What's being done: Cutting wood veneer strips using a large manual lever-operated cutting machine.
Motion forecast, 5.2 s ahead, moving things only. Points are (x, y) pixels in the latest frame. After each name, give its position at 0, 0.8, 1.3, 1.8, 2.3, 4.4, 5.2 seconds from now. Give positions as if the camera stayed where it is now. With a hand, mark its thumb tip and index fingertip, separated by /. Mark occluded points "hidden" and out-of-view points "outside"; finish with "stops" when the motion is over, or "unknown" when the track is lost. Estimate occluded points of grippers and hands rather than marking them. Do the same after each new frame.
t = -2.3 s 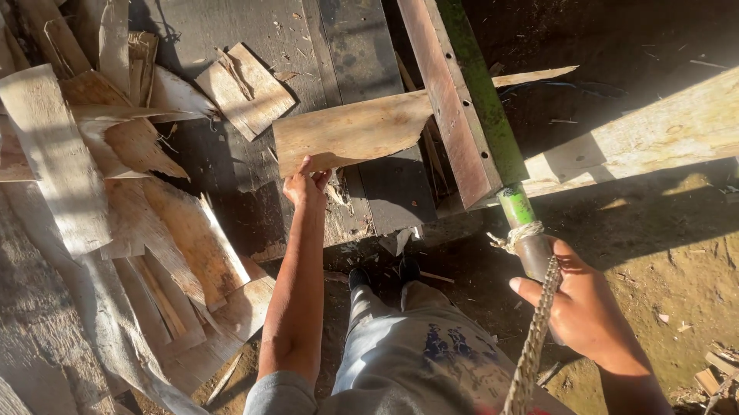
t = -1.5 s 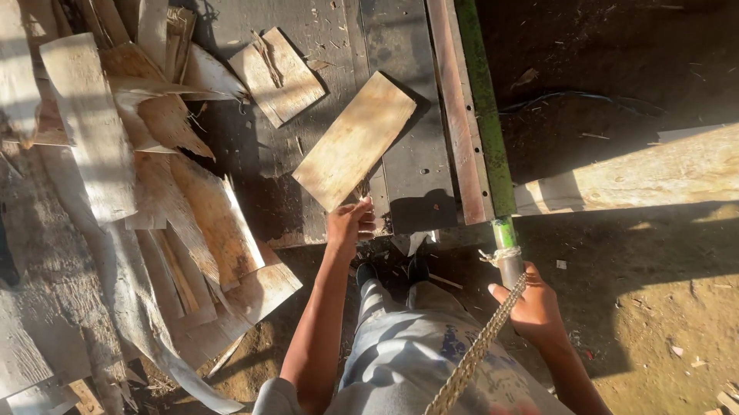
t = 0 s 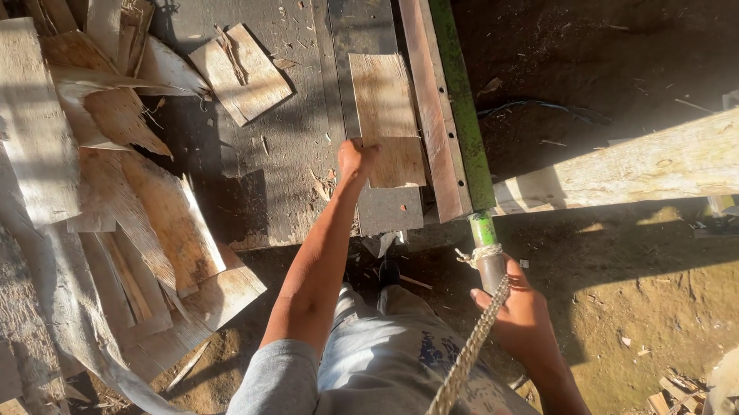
green cutter lever with blade: (450, 115) (429, 103) (434, 71) (435, 69) (440, 80) (439, 55) (437, 60)
pale rectangular veneer piece: (387, 120) (335, 145) hidden hidden hidden hidden hidden
left hand: (381, 148)/(372, 146) (332, 174)/(329, 167) outside (243, 165)/(219, 159) (262, 98)/(239, 113) (146, 224)/(138, 236) (171, 196)/(189, 191)
right hand: (473, 293)/(492, 256) (443, 277)/(459, 261) (463, 271)/(478, 252) (471, 278)/(487, 255) (470, 278)/(485, 260) (482, 256)/(501, 234) (474, 267)/(486, 241)

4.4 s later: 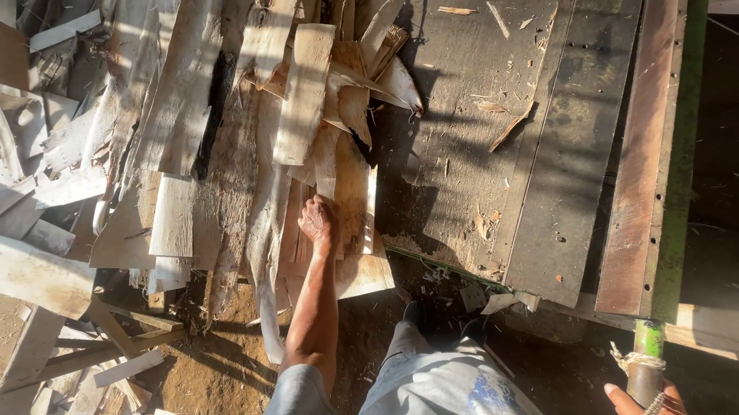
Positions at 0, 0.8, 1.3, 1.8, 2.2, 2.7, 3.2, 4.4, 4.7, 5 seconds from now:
green cutter lever with blade: (655, 173) (655, 177) (663, 201) (668, 212) (662, 219) (663, 221) (657, 203) (652, 228) (646, 226) (634, 221)
orange-edged veneer piece with long spike: hidden (397, 68) (517, 141) (448, 150) (427, 157) (435, 153) (432, 152) (487, 198) (528, 217) (531, 216)
left hand: (333, 199)/(322, 205) (390, 191)/(400, 193) (466, 245)/(473, 242) (497, 210)/(496, 218) (410, 180)/(396, 182) (422, 180)/(414, 185) (422, 185)/(422, 190) (445, 182)/(431, 177) (485, 193)/(482, 189) (488, 196)/(485, 195)
right hand: (615, 393)/(648, 383) (606, 399)/(632, 380) (612, 393)/(635, 386) (616, 397)/(641, 388) (613, 402)/(642, 393) (614, 399)/(639, 389) (605, 394)/(627, 384) (601, 390)/(633, 384) (595, 389)/(622, 377) (586, 383)/(612, 372)

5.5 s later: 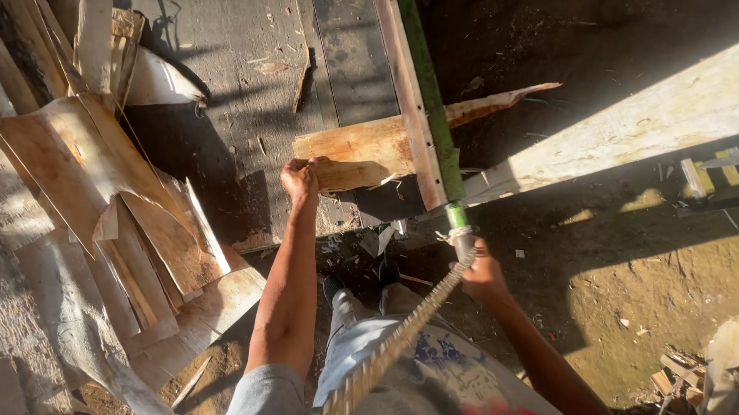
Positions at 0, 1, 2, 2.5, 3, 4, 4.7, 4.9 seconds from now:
green cutter lever with blade: (423, 115) (435, 112) (428, 128) (399, 106) (418, 83) (414, 73) (398, 60) (391, 63)
orange-edged veneer piece with long spike: (356, 154) (378, 156) (380, 130) (316, 185) (51, 275) hidden hidden hidden
curled notched veneer piece: (69, 156) (69, 156) (69, 156) (69, 156) (69, 156) (69, 156) (3, 200) (51, 207)
left hand: (313, 157)/(309, 161) (375, 206)/(375, 204) (379, 182)/(372, 176) (334, 230)/(330, 229) (102, 338)/(86, 326) (210, 258)/(182, 260) (135, 209)/(129, 203) (163, 226)/(172, 213)
right hand: (460, 265)/(467, 241) (472, 279)/(482, 255) (450, 278)/(460, 253) (441, 276)/(452, 260) (462, 264)/(479, 251) (459, 278)/(468, 261) (469, 266)/(471, 244) (464, 275)/(466, 250)

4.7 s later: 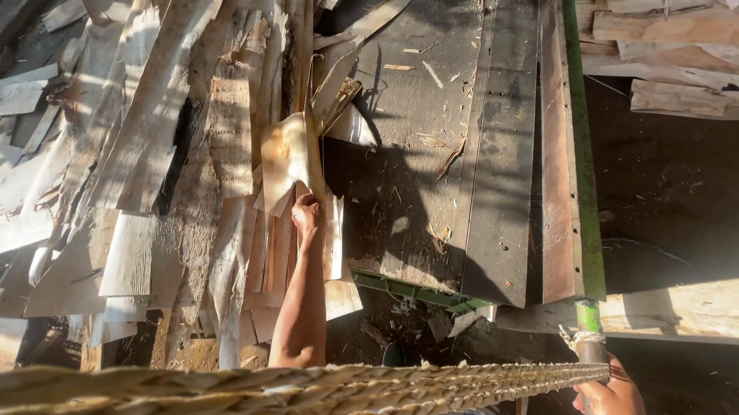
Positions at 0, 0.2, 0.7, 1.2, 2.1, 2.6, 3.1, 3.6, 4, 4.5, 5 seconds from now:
green cutter lever with blade: (568, 167) (564, 166) (585, 204) (580, 201) (576, 214) (583, 210) (581, 205) (570, 211) (587, 224) (563, 226) (561, 218)
curled notched veneer piece: (291, 156) (336, 164) (475, 216) (470, 212) (536, 168) (478, 248) (509, 235) (517, 226) (523, 229) (523, 220) (492, 225)
left hand: (317, 199)/(315, 193) (339, 214)/(347, 209) (428, 233)/(408, 220) (438, 231)/(417, 224) (452, 173)/(453, 164) (430, 230)/(413, 228) (476, 221)/(464, 204) (495, 228)/(484, 204) (493, 232)/(482, 207) (501, 226)/(488, 209) (460, 225)/(444, 205)
right hand: (578, 372)/(585, 353) (572, 375)/(579, 354) (574, 374)/(586, 359) (570, 372)/(582, 357) (564, 376)/(576, 358) (569, 372)/(581, 354) (575, 367)/(588, 346) (558, 371)/(581, 344) (581, 380)/(610, 356) (540, 367)/(558, 356) (546, 371)/(563, 354)

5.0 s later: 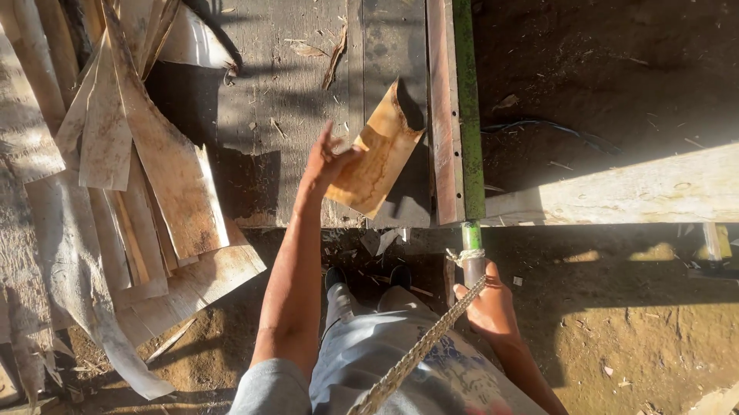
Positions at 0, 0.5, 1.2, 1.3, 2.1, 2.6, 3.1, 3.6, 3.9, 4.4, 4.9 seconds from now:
green cutter lever with blade: (457, 121) (457, 112) (467, 126) (463, 130) (441, 113) (447, 115) (450, 115) (460, 52) (451, 63) (454, 67) (458, 91)
curled notched veneer piece: (375, 156) (372, 149) (378, 146) (381, 146) (377, 139) (373, 148) (353, 132) (331, 199) hidden hidden hidden
tapered brown veneer piece: (176, 184) (176, 184) (176, 184) (176, 184) (176, 184) (176, 184) (176, 184) (176, 184) (176, 184) (175, 178) (289, 130)
left hand: (352, 153)/(329, 129) (345, 189)/(309, 197) (326, 138)/(327, 138) (330, 132)/(334, 136) (332, 132)/(333, 136) (324, 161)/(323, 155) (312, 139)/(303, 138) (280, 203)/(271, 192) (7, 229)/outside (227, 218)/(200, 209) (278, 192)/(277, 185)
right hand: (457, 288)/(472, 265) (455, 290)/(471, 263) (465, 292)/(481, 261) (461, 289)/(478, 265) (444, 271)/(453, 258) (447, 271)/(457, 256) (450, 276)/(462, 256) (466, 264)/(474, 253) (462, 259)/(473, 246) (466, 271)/(484, 257) (462, 280)/(475, 268)

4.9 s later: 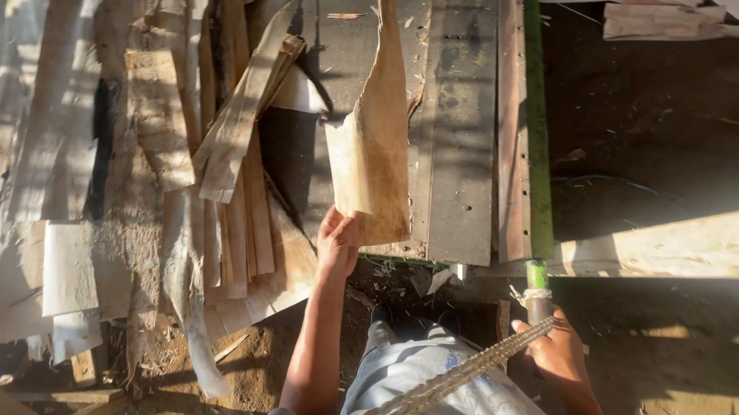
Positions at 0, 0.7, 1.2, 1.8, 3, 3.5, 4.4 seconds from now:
green cutter lever with blade: (525, 144) (535, 161) (526, 164) (518, 164) (524, 157) (524, 155) (511, 170)
tapered brown veneer piece: (372, 161) (468, 169) (471, 168) (474, 169) (413, 163) (434, 190) (450, 186)
left hand: (353, 212)/(353, 206) (448, 211)/(437, 214) (450, 207)/(448, 200) (446, 198)/(452, 196) (376, 205)/(372, 203) (383, 176)/(376, 156) (413, 173)/(406, 153)
right hand: (516, 323)/(529, 314) (530, 320)/(541, 303) (521, 314)/(535, 299) (500, 308)/(512, 299) (519, 311)/(532, 301) (521, 315)/(538, 306) (501, 315)/(511, 304)

